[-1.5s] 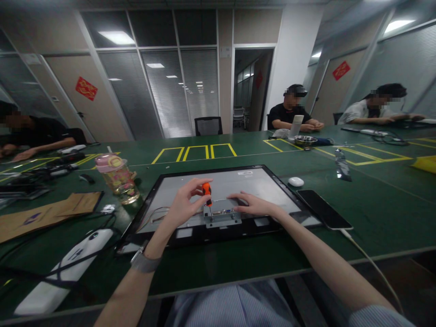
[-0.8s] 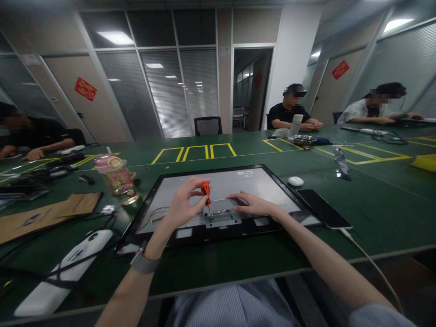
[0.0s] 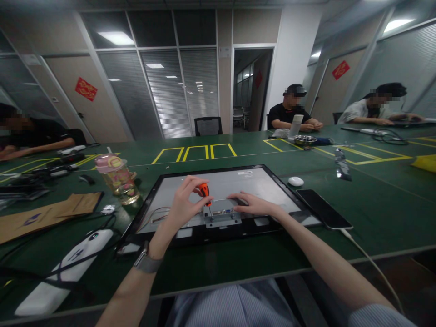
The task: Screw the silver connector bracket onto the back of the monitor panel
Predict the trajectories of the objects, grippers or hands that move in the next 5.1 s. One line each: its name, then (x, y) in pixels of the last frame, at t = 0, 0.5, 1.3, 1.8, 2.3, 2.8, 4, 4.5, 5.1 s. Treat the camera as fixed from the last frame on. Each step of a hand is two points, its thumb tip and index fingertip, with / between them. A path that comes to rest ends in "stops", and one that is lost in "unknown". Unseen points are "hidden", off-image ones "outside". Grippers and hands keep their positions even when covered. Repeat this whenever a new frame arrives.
orange and black screwdriver: (207, 200) (207, 196) (205, 198) (206, 195) (210, 193) (214, 195) (213, 196) (213, 195) (222, 195)
left hand: (210, 197)/(209, 183) (206, 196)/(210, 178) (207, 194)/(209, 180) (206, 194)/(207, 175) (207, 187)/(199, 178) (213, 191)/(205, 182) (211, 190)/(203, 182) (213, 191)/(205, 182) (223, 195)/(218, 181)

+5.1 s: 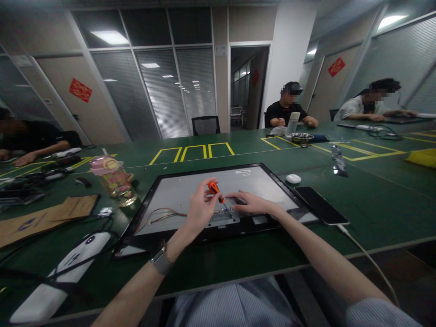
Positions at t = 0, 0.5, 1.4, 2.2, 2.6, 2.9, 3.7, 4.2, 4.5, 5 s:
orange and black screwdriver: (219, 194) (232, 198) (223, 195) stops
left hand: (221, 194)/(215, 180) (232, 188)/(243, 181) (219, 185)/(224, 178) (215, 184)/(224, 177) (216, 185)/(222, 177) (217, 186)/(223, 178) (218, 185)/(222, 178) (221, 190)/(227, 177) stops

